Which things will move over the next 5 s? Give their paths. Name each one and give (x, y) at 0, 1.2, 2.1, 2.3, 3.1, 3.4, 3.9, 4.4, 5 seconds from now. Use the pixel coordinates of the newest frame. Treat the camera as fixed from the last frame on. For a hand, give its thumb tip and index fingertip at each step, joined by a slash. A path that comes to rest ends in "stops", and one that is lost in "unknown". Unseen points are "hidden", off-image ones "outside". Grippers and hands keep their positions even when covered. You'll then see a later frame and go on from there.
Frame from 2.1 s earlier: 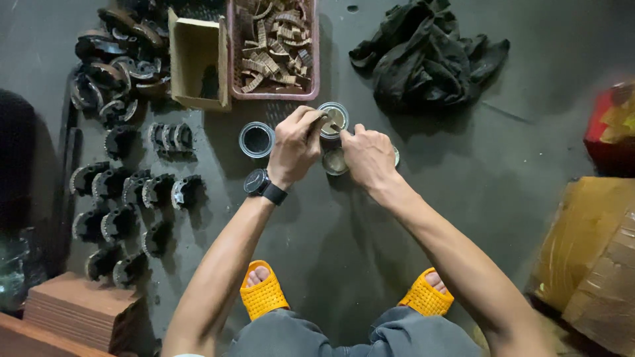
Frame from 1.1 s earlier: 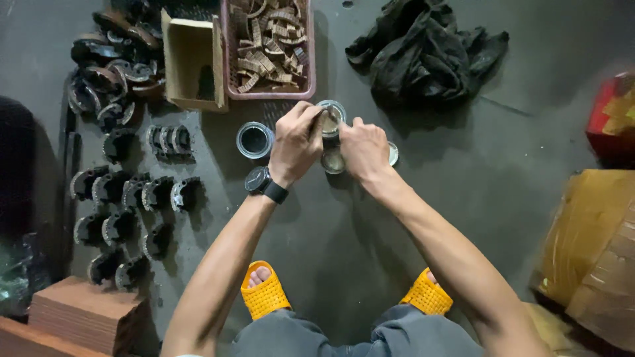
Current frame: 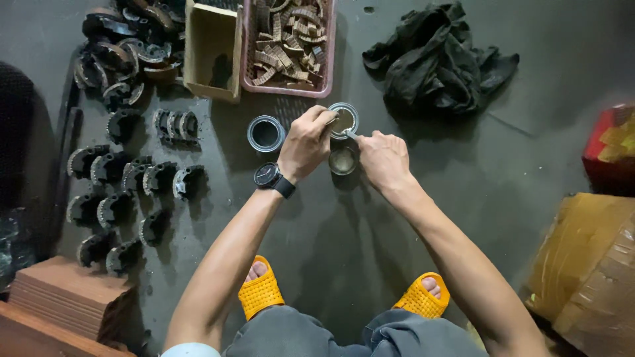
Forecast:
metal spoon: (333, 120) (323, 110) (325, 100) (326, 98) (327, 96) (327, 96) (326, 98) (328, 108) (299, 117)
thin flat metal scraper: (354, 137) (366, 135) (352, 123) (352, 124) (346, 121) (352, 121) (353, 118) (353, 131) (366, 155)
left hand: (331, 126)/(336, 115) (322, 109)/(323, 103) (328, 90)/(322, 93) (328, 89)/(325, 90) (333, 94)/(327, 100) (333, 95)/(329, 100) (331, 98)/(327, 101) (329, 112)/(331, 105) (293, 117)/(295, 113)
right hand: (365, 147)/(361, 144) (373, 142)/(369, 132) (363, 139)/(356, 129) (365, 135)/(355, 125) (359, 139)/(357, 133) (365, 140)/(360, 131) (362, 136)/(360, 126) (365, 143)/(360, 140) (372, 162)/(369, 152)

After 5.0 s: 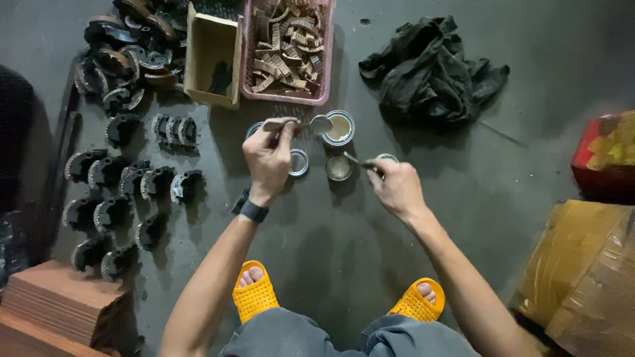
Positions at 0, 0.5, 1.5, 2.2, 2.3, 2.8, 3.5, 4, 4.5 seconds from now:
metal spoon: (299, 126) (312, 144) (326, 125) stops
thin flat metal scraper: (363, 164) (346, 166) (347, 146) (349, 146) (352, 160) (349, 148) (353, 150) (348, 143) (351, 150)
left hand: (294, 126)/(295, 122) (306, 131)/(306, 133) (327, 116)/(323, 119) (330, 111)/(323, 118) (327, 109)/(319, 117) (329, 106)/(320, 116) (328, 108)/(319, 117) (327, 102)/(319, 114) (331, 103)/(320, 118)
right hand: (369, 170)/(366, 161) (358, 178)/(354, 167) (366, 163)/(359, 158) (366, 166)/(359, 159) (367, 169)/(362, 164) (367, 162)/(362, 158) (367, 162)/(363, 159) (366, 161)/(361, 155) (367, 164)/(366, 164)

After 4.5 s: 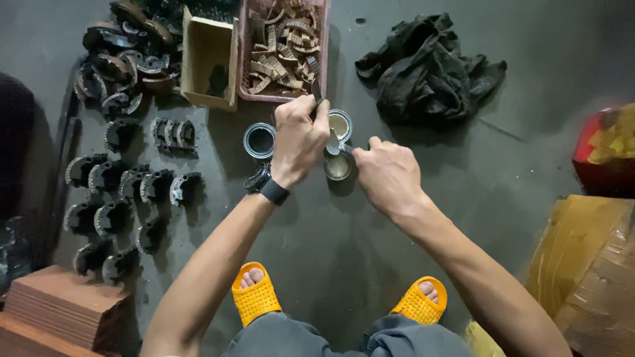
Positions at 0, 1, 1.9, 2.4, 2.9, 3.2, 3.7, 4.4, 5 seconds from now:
metal spoon: (325, 122) (327, 180) (309, 176) (318, 183) (318, 199) (315, 198) (301, 183) (308, 147) (308, 141)
thin flat metal scraper: (348, 149) (359, 176) (356, 178) (357, 183) (363, 184) (354, 180) (356, 178) (362, 169) (369, 170)
left hand: (326, 103)/(315, 117) (312, 196)/(328, 184) (303, 186)/(306, 176) (309, 196)/(313, 182) (306, 219)/(317, 206) (304, 221)/(314, 206) (292, 199)/(296, 186) (298, 125)/(300, 136) (304, 111)/(304, 126)
right hand: (364, 163)/(363, 163) (363, 186)/(362, 175) (359, 186)/(359, 178) (358, 192)/(358, 179) (364, 190)/(363, 180) (357, 188)/(356, 178) (362, 192)/(359, 181) (369, 179)/(368, 169) (384, 186)/(372, 171)

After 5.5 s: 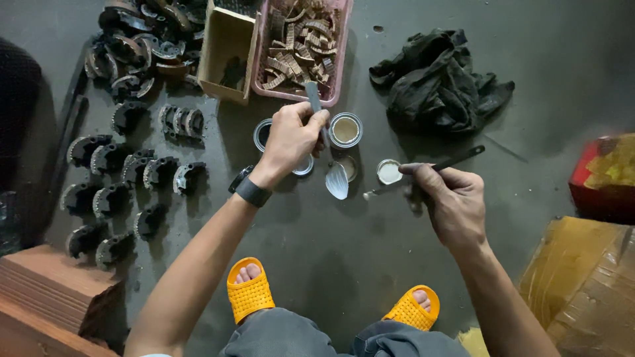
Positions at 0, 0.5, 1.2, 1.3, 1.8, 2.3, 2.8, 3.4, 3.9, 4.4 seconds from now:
metal spoon: (326, 144) (334, 149) (341, 151) (340, 149) (341, 141) (346, 138) (343, 135) (320, 131) (307, 150) (313, 158)
thin flat metal scraper: (425, 172) (421, 182) (369, 188) (378, 190) (364, 189) (374, 177) (395, 181) (413, 175) (394, 174) (384, 173)
left hand: (326, 112)/(323, 129) (337, 114)/(335, 129) (348, 118)/(339, 130) (346, 116)/(339, 129) (347, 111)/(343, 117) (352, 108)/(347, 117) (349, 105)/(340, 121) (300, 117)/(310, 122) (281, 153)/(294, 150) (282, 162)/(293, 159)
right hand: (420, 173)/(404, 172) (410, 184)/(401, 179) (371, 197)/(365, 186) (371, 199)/(366, 188) (372, 193)/(365, 183) (373, 187)/(368, 178) (379, 188)/(373, 180) (402, 215)/(403, 167) (398, 194)/(402, 168) (385, 183)/(382, 180)

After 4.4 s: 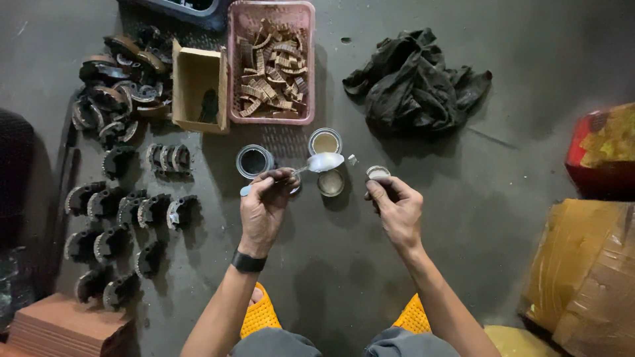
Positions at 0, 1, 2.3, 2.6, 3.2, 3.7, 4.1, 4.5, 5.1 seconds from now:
metal spoon: (297, 171) (304, 171) (306, 165) (308, 164) (309, 164) (310, 167) (303, 166) (293, 174) (291, 169)
thin flat metal scraper: (368, 176) (368, 175) (367, 171) (350, 184) (370, 167) (363, 164) (368, 168) (371, 191) (356, 211)
left hand: (267, 179)/(276, 175) (272, 179)/(285, 174) (281, 176)/(291, 170) (281, 177)/(291, 169) (278, 172)/(293, 168) (275, 170)/(298, 170) (265, 171)/(282, 168) (259, 156)/(271, 158) (256, 153)/(270, 156)
right hand: (370, 185)/(367, 183) (368, 187)/(367, 183) (366, 175)/(366, 174) (358, 183)/(358, 181) (373, 171)/(372, 167) (363, 169)/(363, 166) (369, 174)/(367, 171) (372, 196)/(372, 190) (356, 213)/(357, 207)

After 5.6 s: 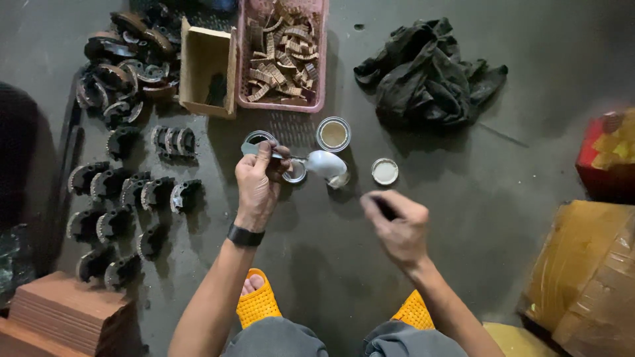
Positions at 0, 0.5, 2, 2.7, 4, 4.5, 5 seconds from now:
thin flat metal scraper: (365, 197) (370, 184) (362, 222) (373, 194) (358, 232) (397, 188) (375, 166)
left hand: (262, 144)/(276, 147) (267, 146)/(279, 148) (290, 126)/(300, 134) (283, 124)/(291, 131) (283, 128)/(292, 135) (258, 133)/(271, 135) (262, 148)/(275, 151)
right hand: (364, 199)/(366, 195) (363, 198)/(365, 193) (369, 219)/(369, 213) (371, 200)/(374, 195) (364, 231)/(363, 224) (400, 195)/(397, 190) (377, 174)/(376, 171)

